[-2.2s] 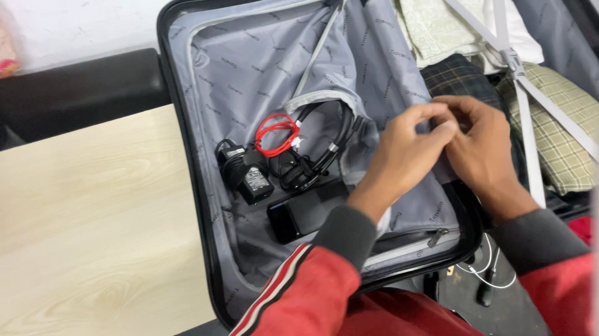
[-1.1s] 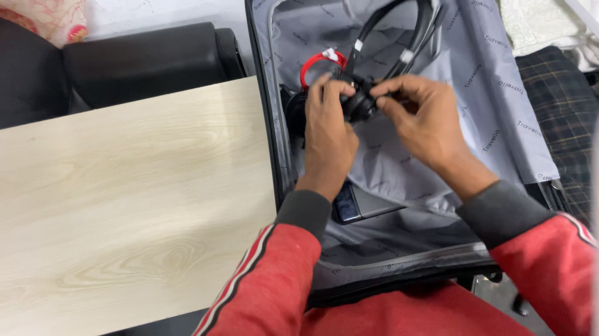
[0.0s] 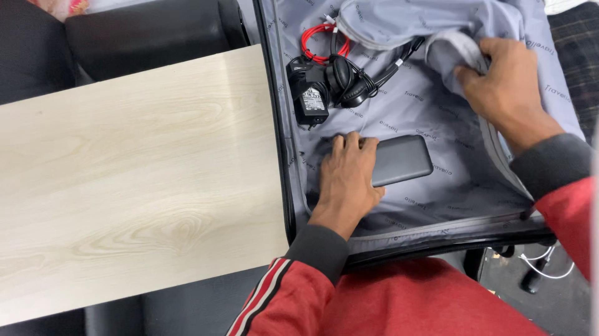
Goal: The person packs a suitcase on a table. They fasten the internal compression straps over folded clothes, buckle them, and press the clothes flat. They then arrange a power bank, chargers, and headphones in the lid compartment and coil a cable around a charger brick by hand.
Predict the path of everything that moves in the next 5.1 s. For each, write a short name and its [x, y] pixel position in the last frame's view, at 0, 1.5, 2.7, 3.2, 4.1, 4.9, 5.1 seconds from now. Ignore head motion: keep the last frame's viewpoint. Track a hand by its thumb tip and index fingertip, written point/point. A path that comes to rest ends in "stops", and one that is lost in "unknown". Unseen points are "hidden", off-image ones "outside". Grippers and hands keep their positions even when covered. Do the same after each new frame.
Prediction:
black power bank: [386, 161] [470, 184] [434, 204] [431, 204] [401, 210] [406, 212] [410, 211]
gray zippered lining flap: [463, 56] [494, 44] [491, 42] [489, 44] [484, 40] stops
left hand: [381, 192]/[370, 144] [424, 209]/[441, 159] [406, 205]/[437, 178] [456, 206]/[477, 176] [393, 214]/[389, 187] [407, 196]/[413, 170] [411, 214]/[423, 183]
right hand: [456, 69]/[469, 59] [510, 50]/[515, 40] [509, 49]/[512, 40] [503, 49]/[512, 16] [502, 50]/[508, 36] stops

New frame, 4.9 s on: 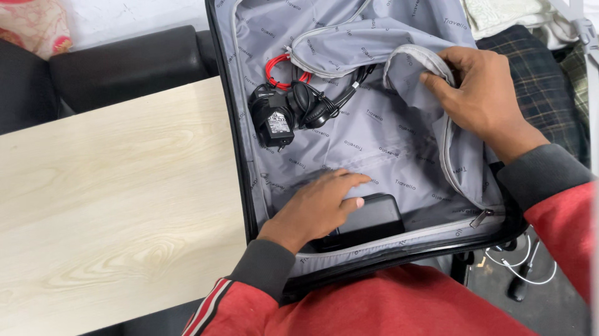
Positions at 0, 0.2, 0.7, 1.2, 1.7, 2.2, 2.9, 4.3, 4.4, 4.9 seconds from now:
black charger brick with cable: [272, 117] [272, 117] [272, 117] [268, 107] [293, 128] [324, 153] [333, 157] [352, 149] [350, 146] [336, 152]
gray zippered lining flap: [416, 69] [417, 69] [425, 77] [425, 84] stops
left hand: [359, 207]/[364, 183] [362, 224]/[372, 195] [328, 153]/[321, 132] [272, 127]/[272, 121] [288, 128]/[258, 119] [321, 136]/[322, 131] [317, 147]/[314, 139] [339, 140]/[329, 131] [341, 141]/[304, 119] [342, 136]/[324, 123]
right hand: [427, 77]/[433, 66] [427, 76]/[433, 66] [406, 131]/[394, 89] [277, 148]/[268, 97] [305, 154]/[318, 99] [339, 146]/[341, 122] [355, 127]/[345, 130] [372, 128]/[345, 145] [381, 126]/[349, 146] [351, 150]/[340, 155]

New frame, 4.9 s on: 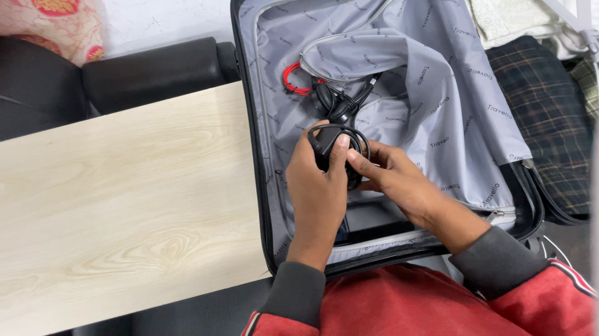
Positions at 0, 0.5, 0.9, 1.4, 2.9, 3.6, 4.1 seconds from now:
black charger brick with cable: [339, 154] [340, 143] [308, 141] [319, 129] [329, 140] [333, 151] [326, 142]
left hand: [345, 139]/[328, 127] [311, 119]/[323, 121] [262, 123]/[291, 125] [277, 128]/[307, 138] [285, 124]/[311, 132] [292, 128]/[313, 138] [293, 125]/[292, 121]
right hand: [354, 154]/[344, 159] [395, 116]/[386, 138] [396, 133]/[395, 112] [338, 145]/[326, 133] [382, 116]/[357, 149] [350, 175]/[333, 139] [377, 153]/[383, 172]

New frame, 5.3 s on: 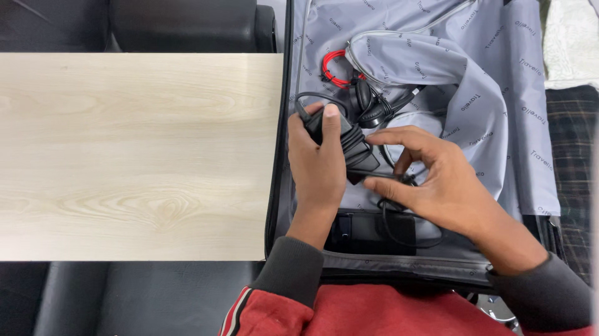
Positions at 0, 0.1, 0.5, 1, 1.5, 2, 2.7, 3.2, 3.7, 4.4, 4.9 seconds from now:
black charger brick with cable: [343, 143] [342, 145] [330, 148] [359, 150] [341, 133] [355, 146] [343, 137] [361, 144] [386, 153] [346, 161] [368, 184]
left hand: [332, 108]/[325, 107] [322, 107]/[323, 107] [290, 97]/[316, 103] [347, 99]/[361, 114] [306, 94]/[312, 103] [347, 102]/[336, 107] [302, 89]/[318, 100] [347, 89]/[352, 104] [385, 101]/[377, 105] [355, 96]/[343, 106] [388, 103]/[388, 122]
right hand: [376, 189]/[374, 146] [365, 197]/[369, 155] [378, 178]/[388, 177] [414, 131]/[364, 134] [364, 191]/[376, 210] [403, 155]/[397, 128] [381, 157]/[372, 172] [371, 193]/[362, 179] [386, 165]/[375, 107] [428, 136]/[432, 133] [387, 133]/[375, 134]

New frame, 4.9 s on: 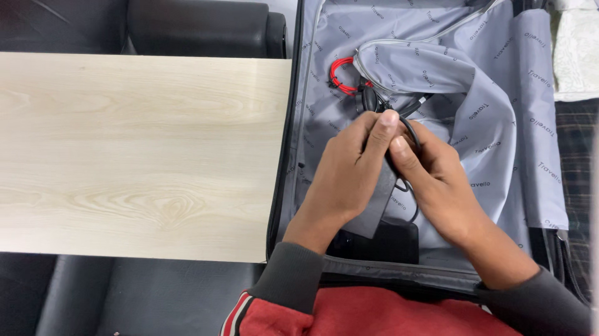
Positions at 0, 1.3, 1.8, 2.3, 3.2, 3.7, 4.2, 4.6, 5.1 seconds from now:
black charger brick with cable: [373, 191] [356, 159] [363, 179] [335, 177] [353, 178] [343, 172] [343, 165] [334, 166] [335, 161]
left hand: [394, 112]/[394, 131] [374, 130]/[355, 147] [385, 137]/[378, 156] [413, 131]/[431, 151] [461, 175]/[468, 196] [459, 116]/[490, 169] [441, 163]/[456, 205] [466, 116]/[439, 185] [473, 134]/[474, 191]
right hand: [393, 141]/[381, 142] [442, 175]/[450, 215] [483, 114]/[457, 141] [430, 107]/[415, 118] [488, 74]/[465, 100] [480, 66]/[465, 91] [490, 95]/[475, 122] [422, 152]/[423, 168] [417, 177]/[407, 170]

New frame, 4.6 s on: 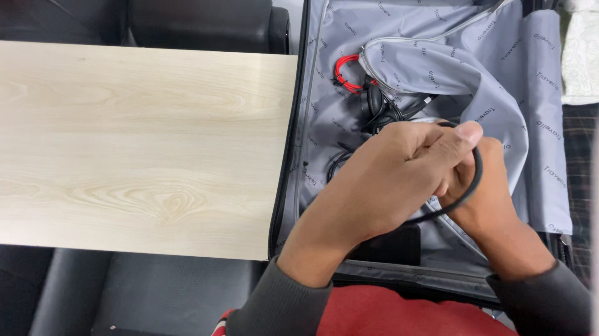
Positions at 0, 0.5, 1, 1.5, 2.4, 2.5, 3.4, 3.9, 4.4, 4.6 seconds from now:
black charger brick with cable: [339, 166] [342, 161] [360, 169] [351, 177] [355, 174] [370, 170] [385, 180] [378, 177] [384, 182] [369, 198]
left hand: [483, 117]/[449, 188] [494, 135]/[490, 195] [409, 221]/[392, 197] [453, 184]/[402, 215] [464, 187]/[429, 238] [393, 182]/[372, 183] [385, 104]/[381, 141] [378, 156]/[326, 100] [395, 134]/[382, 163] [336, 108]/[338, 141]
right hand: [429, 153]/[430, 169] [425, 178]/[414, 171] [447, 118]/[438, 142] [399, 145]/[404, 149] [465, 119]/[457, 144] [438, 135]/[439, 150] [460, 153]/[452, 162] [428, 176]/[425, 180] [425, 156]/[422, 162] [454, 165]/[456, 163]

